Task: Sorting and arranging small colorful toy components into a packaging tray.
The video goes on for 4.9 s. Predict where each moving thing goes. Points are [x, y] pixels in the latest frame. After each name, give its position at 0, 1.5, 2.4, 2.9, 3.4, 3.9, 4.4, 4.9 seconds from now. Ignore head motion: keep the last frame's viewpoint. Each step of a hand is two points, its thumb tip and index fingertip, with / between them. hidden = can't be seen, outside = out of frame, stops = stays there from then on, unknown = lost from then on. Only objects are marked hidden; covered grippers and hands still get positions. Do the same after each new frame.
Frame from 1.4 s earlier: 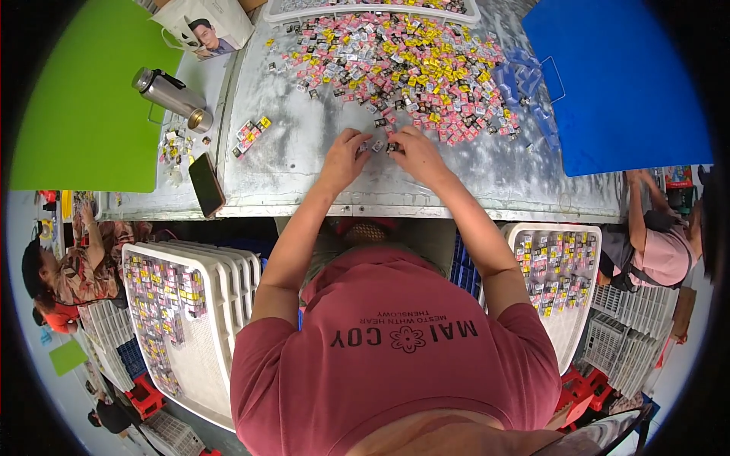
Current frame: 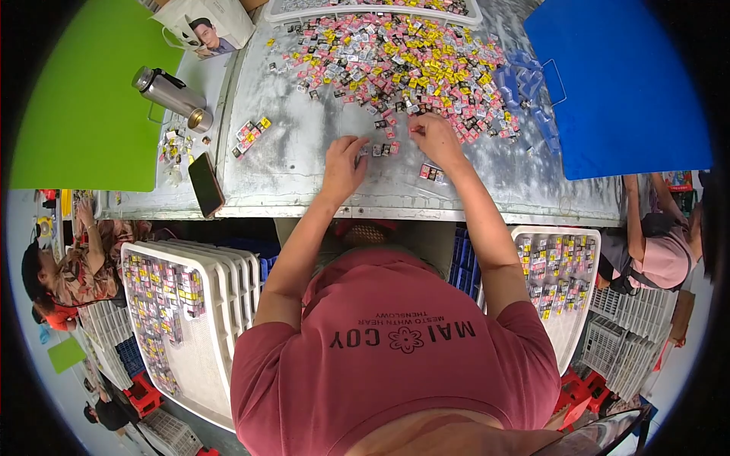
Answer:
left hand: [362, 159]/[366, 138] [368, 174]/[382, 156] [375, 170]/[381, 157] [375, 168]/[381, 156] [376, 167]/[382, 154] [374, 168]/[382, 153] [356, 165]/[361, 146] [352, 158]/[354, 140]
right hand: [417, 131]/[415, 126] [409, 138]/[409, 128] [387, 152]/[388, 148] [444, 105]/[442, 98] [414, 137]/[413, 131] [409, 154]/[405, 148] [410, 141]/[406, 136] [398, 111]/[392, 104]

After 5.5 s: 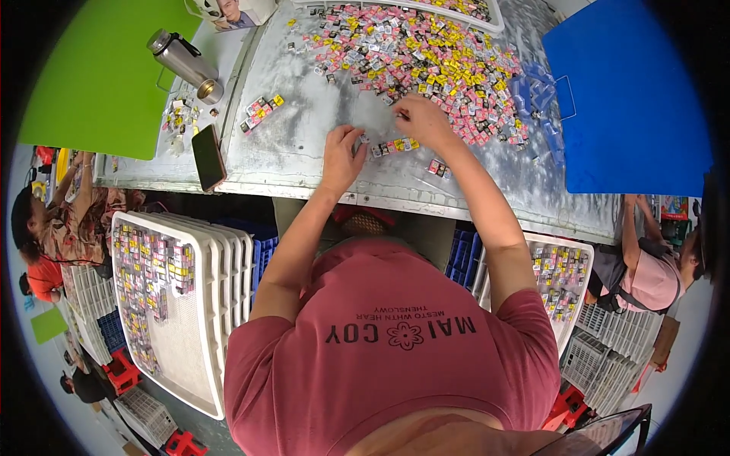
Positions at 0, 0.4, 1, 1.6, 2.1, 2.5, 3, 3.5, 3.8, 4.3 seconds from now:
row of colorful toy tiles: [395, 147] [395, 147] [400, 145] [422, 158] [437, 181] stops
left hand: [363, 146]/[361, 130] [360, 142]/[359, 127] [380, 160]/[377, 142] [401, 165]/[403, 150] [416, 178]/[423, 166] [417, 174]/[420, 165] [417, 170]/[415, 165] [425, 206]/[436, 178] [426, 208]/[440, 180] [413, 189]/[422, 159]
right hand: [401, 121]/[398, 114] [425, 137]/[422, 133] [422, 149]/[412, 134] [443, 167]/[438, 154] [449, 193]/[449, 182] [450, 190]/[452, 180] [452, 188]/[453, 183] [447, 198]/[449, 185] [438, 206]/[447, 184] [449, 198]/[461, 176]

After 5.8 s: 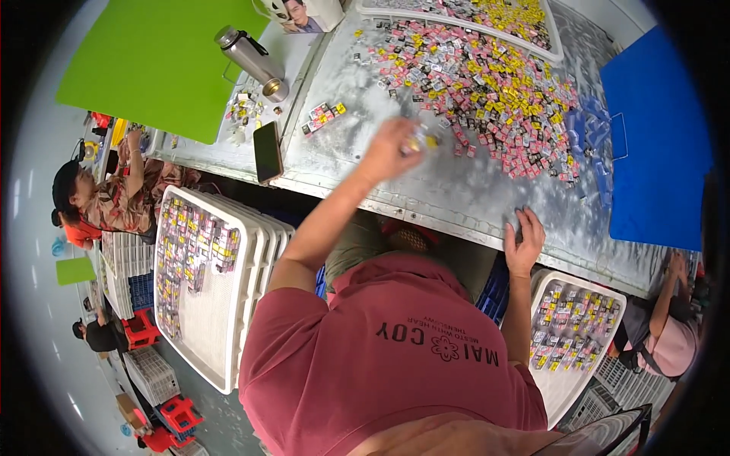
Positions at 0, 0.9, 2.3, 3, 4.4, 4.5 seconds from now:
clear plastic packaging tray: [420, 139] [326, 112] stops
row of colorful toy tiles: [420, 142] [326, 114] stops
left hand: [416, 152]/[416, 123] [325, 125]/[318, 101] [443, 157]/[446, 142] [447, 159]/[453, 141] [430, 147]/[428, 130] [434, 149]/[431, 132]
right hand: [510, 225]/[519, 211] [579, 198]/[592, 194] [503, 143]/[507, 135] [477, 161]/[482, 156] [457, 146]/[454, 130] [462, 145]/[460, 130]

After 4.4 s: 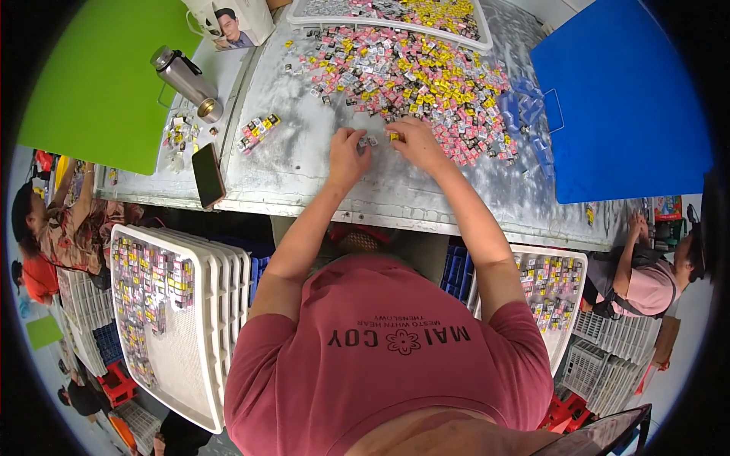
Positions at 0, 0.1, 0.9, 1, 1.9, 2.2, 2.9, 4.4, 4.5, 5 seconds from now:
left hand: [366, 148]/[363, 131] [371, 149]/[367, 133] [393, 159]/[396, 143] [402, 167]/[405, 152] [416, 184]/[420, 172] [416, 185]/[420, 172] [386, 134]/[378, 113] [331, 163]/[328, 146] [331, 164]/[327, 149] [339, 160]/[333, 147]
right hand: [393, 142]/[388, 127] [398, 140]/[395, 126] [410, 154]/[411, 145] [418, 164]/[418, 154] [435, 184]/[434, 174] [432, 186]/[433, 178] [412, 160]/[418, 142] [354, 157]/[345, 140] [354, 157]/[346, 142] [367, 159]/[357, 141]

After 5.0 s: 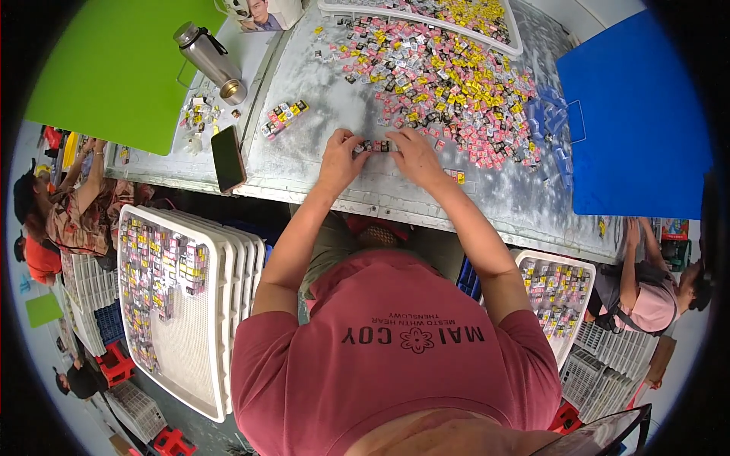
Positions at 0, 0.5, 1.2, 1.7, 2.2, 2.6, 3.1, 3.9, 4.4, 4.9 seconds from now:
left hand: [365, 153]/[360, 138] [362, 155]/[367, 136] [367, 146]/[369, 131] [389, 113]/[389, 102] [383, 109]/[379, 104] [340, 139]/[344, 130] [338, 147]/[340, 137] [343, 161]/[341, 146] [347, 166]/[344, 152] [350, 164]/[349, 147]
right hand: [394, 154]/[386, 135] [394, 156]/[391, 135] [400, 132]/[405, 120] [406, 128]/[406, 120] [402, 142]/[401, 134] [401, 160]/[398, 149] [439, 107]/[437, 98] [442, 111]/[440, 102] [431, 123]/[428, 113] [413, 136]/[411, 127]

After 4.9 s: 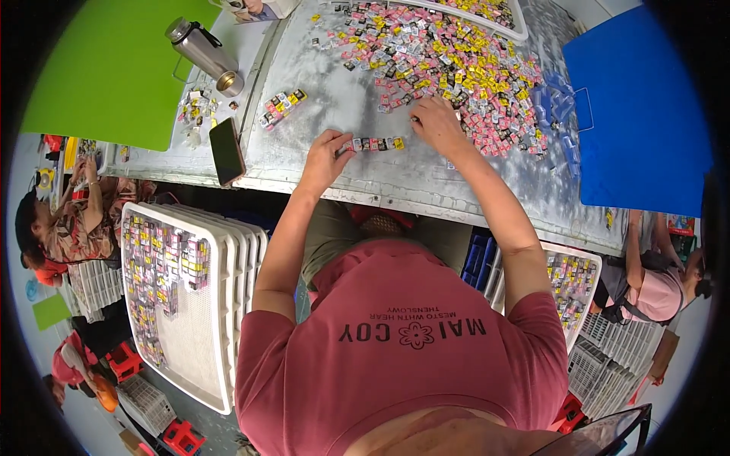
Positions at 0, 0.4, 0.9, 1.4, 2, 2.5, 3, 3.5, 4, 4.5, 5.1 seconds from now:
clear plastic packaging tray: [451, 168] [451, 168] [451, 168] [451, 168] [451, 168] [451, 168] [451, 168] [472, 165] [455, 161] [460, 164] [473, 173]
row of colorful toy tiles: [378, 144] [379, 144] [376, 145] [440, 167] [457, 175] [457, 172] [457, 172] [481, 164] [463, 168] [466, 170] [468, 175]
left hand: [351, 153]/[350, 135] [356, 154]/[357, 134] [360, 153]/[360, 136] [421, 174]/[420, 158] [440, 178]/[438, 167] [435, 179]/[438, 167] [437, 207]/[442, 173] [468, 211]/[474, 168] [457, 213]/[460, 170] [462, 211]/[469, 170] [463, 180]/[467, 170]
right hand: [415, 123]/[414, 114] [409, 150]/[397, 132] [397, 151]/[388, 137] [460, 175]/[452, 158] [475, 183]/[475, 170] [475, 180]/[475, 168] [473, 181]/[476, 170] [487, 172]/[486, 164] [475, 177]/[476, 171] [474, 190]/[472, 176] [490, 185]/[494, 177]

